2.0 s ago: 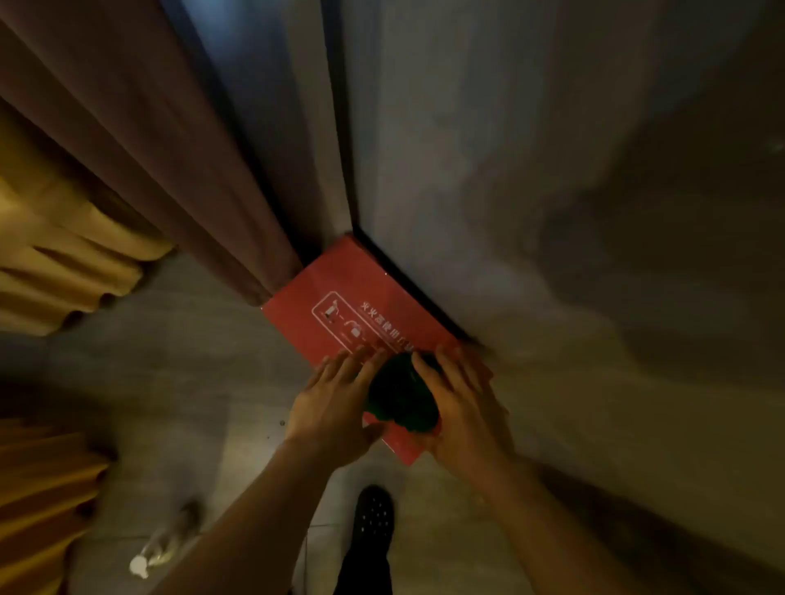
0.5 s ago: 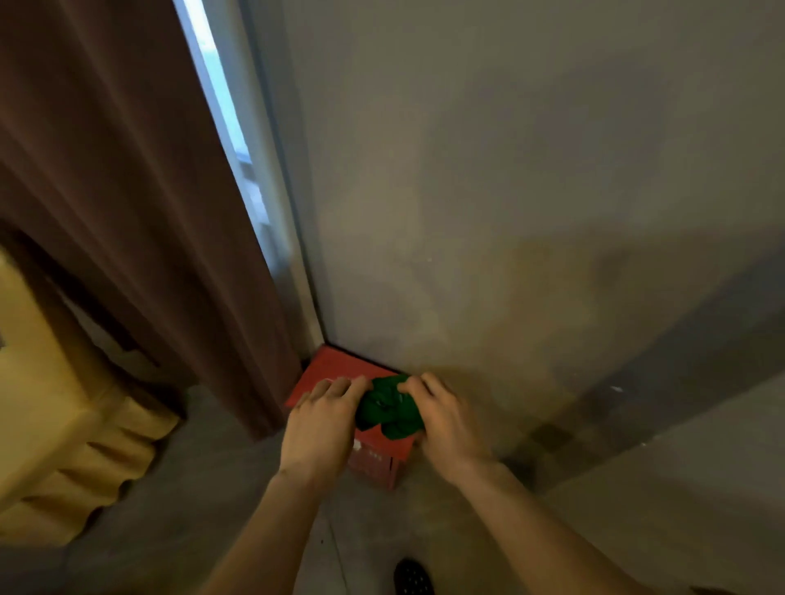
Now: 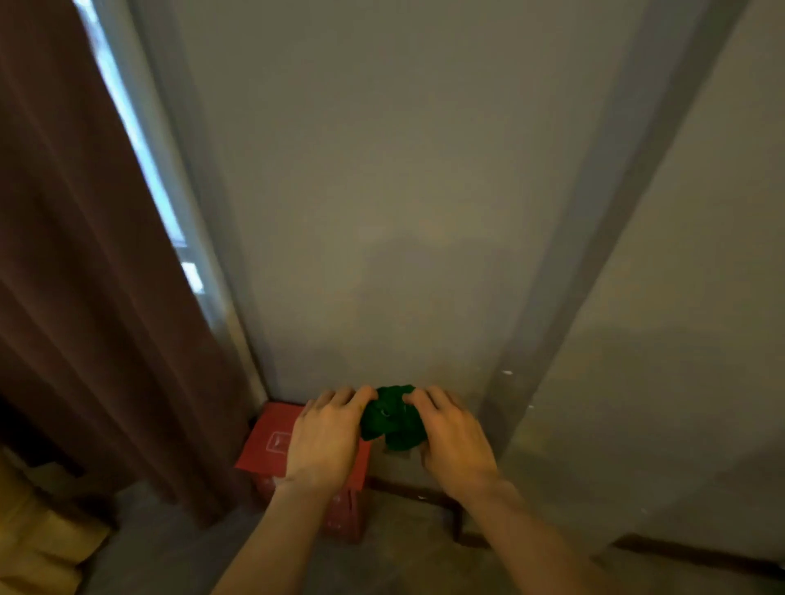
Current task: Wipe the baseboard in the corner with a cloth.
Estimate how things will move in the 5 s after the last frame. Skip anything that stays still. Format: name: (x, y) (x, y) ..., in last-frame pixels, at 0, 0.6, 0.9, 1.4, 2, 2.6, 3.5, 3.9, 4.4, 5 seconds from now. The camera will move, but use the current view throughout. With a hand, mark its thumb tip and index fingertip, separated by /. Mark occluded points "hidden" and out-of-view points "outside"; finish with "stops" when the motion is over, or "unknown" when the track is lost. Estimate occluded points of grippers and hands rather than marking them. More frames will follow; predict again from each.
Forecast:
green cloth: (394, 416) (530, 420) (519, 440) (462, 449) (436, 502) (429, 528) (418, 522) (418, 514) (408, 510) (409, 504)
left hand: (357, 424)/(373, 393) (492, 424)/(512, 395) (491, 446)/(504, 420) (437, 448)/(448, 430) (417, 502)/(427, 481) (414, 529)/(420, 510) (411, 523)/(417, 512) (418, 530)/(405, 499) (417, 535)/(399, 504) (417, 536)/(398, 504)
right hand: (426, 443)/(406, 399) (560, 448)/(544, 405) (541, 470)/(527, 424) (479, 468)/(469, 440) (450, 523)/(443, 496) (435, 541)/(433, 519) (408, 538)/(410, 523) (424, 529)/(416, 507) (415, 528)/(406, 507) (415, 507)/(410, 499)

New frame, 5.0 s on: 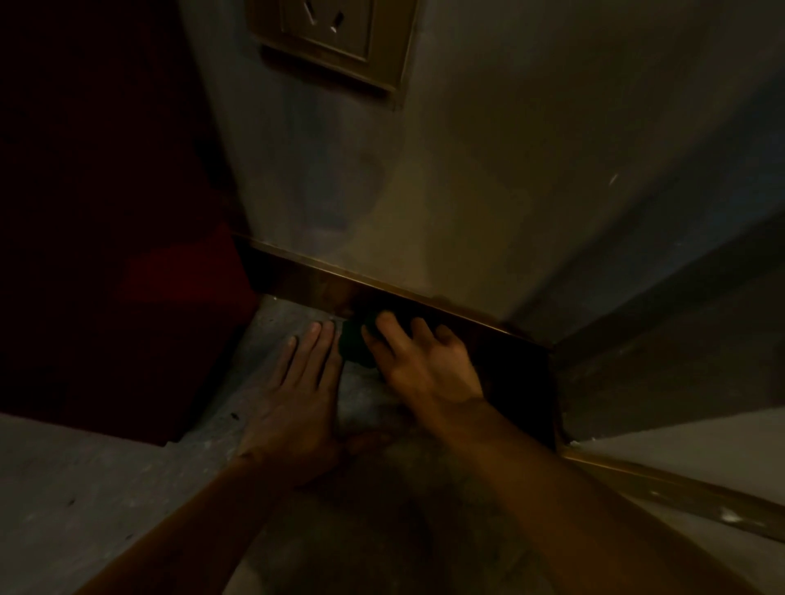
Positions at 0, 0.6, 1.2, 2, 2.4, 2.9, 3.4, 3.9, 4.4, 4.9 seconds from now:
green cloth: (374, 341) (418, 347) (449, 366) (408, 434) (431, 476) (455, 507) (547, 554) outside outside outside
left hand: (389, 432)/(340, 340) (388, 432)/(342, 331) (390, 433)/(339, 325) (400, 483)/(407, 367) (402, 480)/(419, 439) (421, 513)/(438, 470) (517, 550)/(535, 510) outside/(681, 578) outside outside
right hand: (394, 350)/(378, 328) (447, 384)/(428, 349) (456, 406)/(452, 369) (416, 455)/(408, 401) (437, 506)/(430, 432) (457, 546)/(460, 479) outside/(554, 531) outside/(713, 594) outside outside

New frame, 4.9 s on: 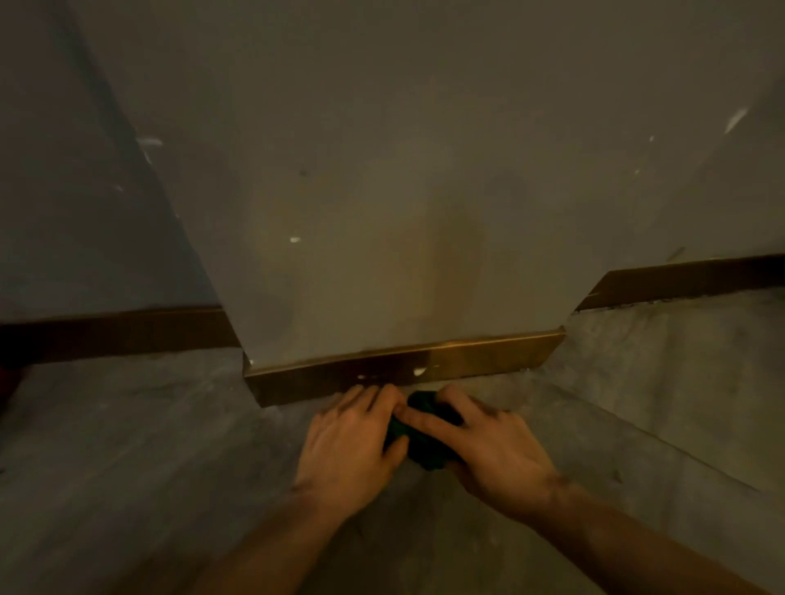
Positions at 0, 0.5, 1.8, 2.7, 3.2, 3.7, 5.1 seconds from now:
green cloth: (426, 428) (424, 410) (395, 383) (494, 377) (461, 404) (420, 431) hidden
left hand: (405, 440)/(404, 412) (418, 462)/(361, 394) (410, 461)/(342, 402) (412, 464)/(344, 402) (405, 467)/(350, 393) (400, 465)/(405, 394) unknown
right hand: (443, 460)/(399, 399) (436, 445)/(417, 400) (414, 399)/(384, 373) (505, 404)/(499, 364) (468, 432)/(467, 386) (426, 445)/(416, 404) unknown

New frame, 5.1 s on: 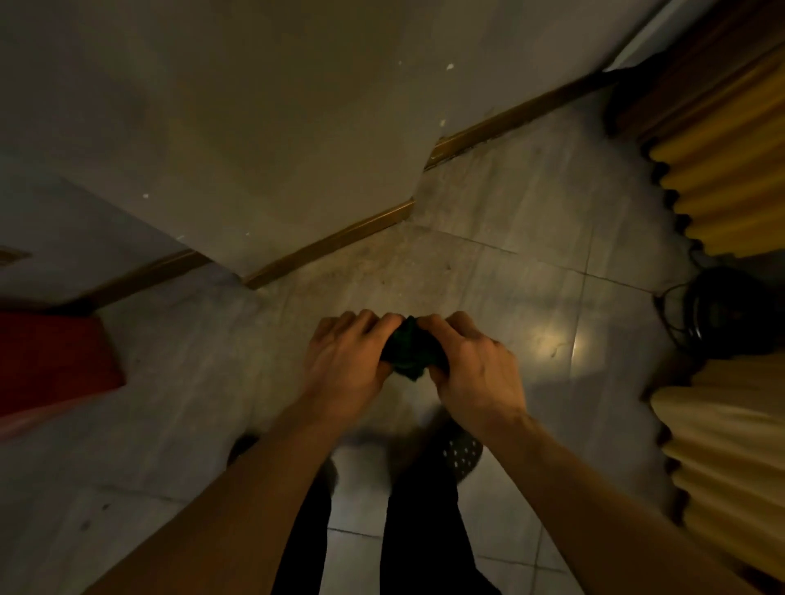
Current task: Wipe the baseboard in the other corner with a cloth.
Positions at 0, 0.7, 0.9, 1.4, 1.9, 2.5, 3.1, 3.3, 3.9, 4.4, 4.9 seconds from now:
green cloth: (412, 347) (642, 300) (653, 255) (621, 153) (556, 145) (480, 177) (453, 179) (454, 179) (447, 170) (427, 173) (440, 168)
left hand: (390, 358)/(397, 315) (618, 307)/(622, 256) (623, 272)/(624, 225) (599, 170)/(599, 132) (544, 163)/(535, 133) (473, 191)/(464, 170) (453, 189)/(444, 176) (457, 188)/(442, 170) (459, 198)/(418, 179) stops
right hand: (425, 362)/(419, 320) (666, 319)/(659, 268) (680, 270)/(668, 222) (640, 163)/(632, 122) (577, 154)/(561, 121) (491, 185)/(473, 166) (459, 194)/(447, 171) (462, 192)/(451, 173) (457, 181)/(447, 161) (444, 181)/(426, 166) (448, 171)/(436, 160)

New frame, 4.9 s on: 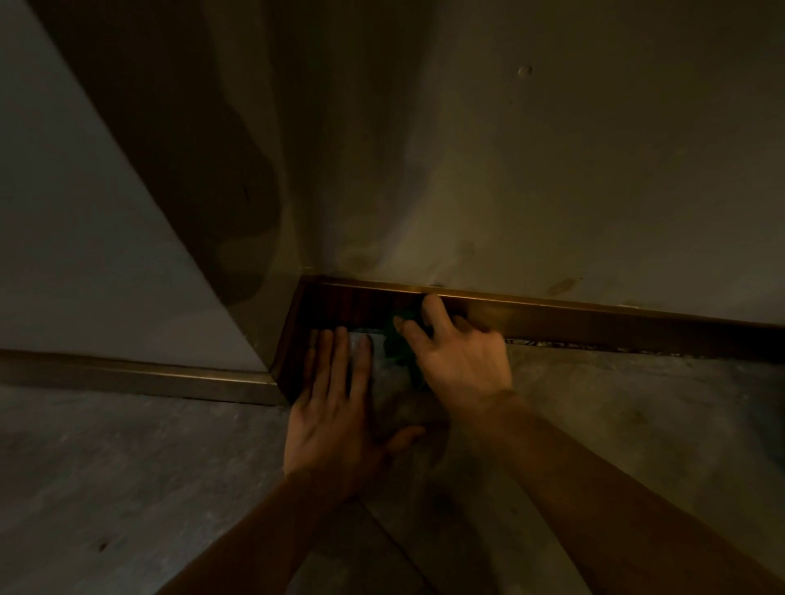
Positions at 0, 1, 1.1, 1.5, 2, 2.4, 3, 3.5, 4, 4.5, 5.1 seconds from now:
green cloth: (415, 341) (497, 349) (504, 349) (533, 364) (494, 380) (460, 383) (467, 395) (454, 397) (446, 401) (490, 478) hidden
left hand: (422, 423)/(360, 337) (424, 425)/(362, 336) (424, 425)/(363, 336) (425, 424)/(363, 335) (417, 424)/(363, 332) (430, 420)/(422, 344) (463, 443)/(448, 365) (411, 407)/(417, 373) (403, 419)/(421, 375) (410, 500)/(436, 417) unknown
right hand: (429, 356)/(413, 323) (514, 372)/(504, 331) (522, 380)/(515, 337) (538, 401)/(547, 351) (495, 395)/(501, 350) (455, 389)/(476, 357) (480, 405)/(493, 373) (469, 418)/(483, 386) (462, 424)/(469, 386) (519, 538)/(522, 439) unknown

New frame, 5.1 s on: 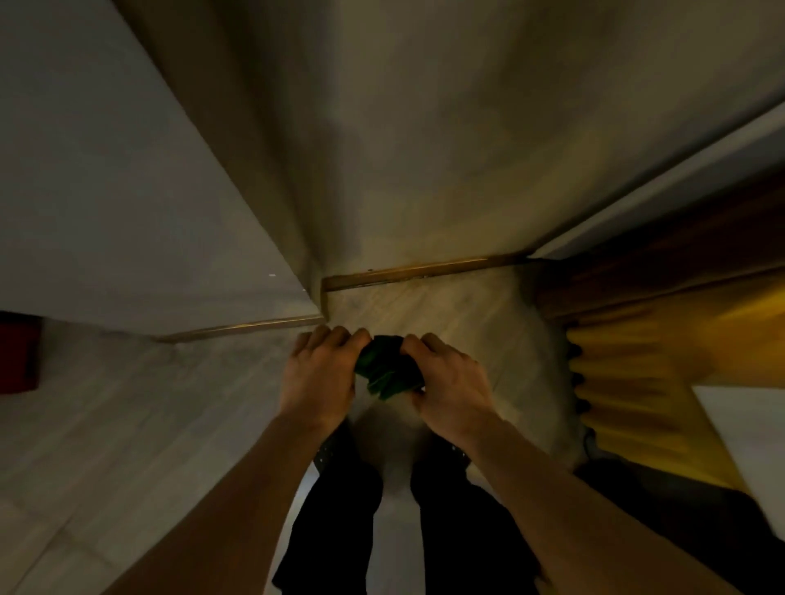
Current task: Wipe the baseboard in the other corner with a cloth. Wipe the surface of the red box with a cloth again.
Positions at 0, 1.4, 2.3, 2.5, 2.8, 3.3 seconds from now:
green cloth: (389, 366) hidden hidden hidden outside outside

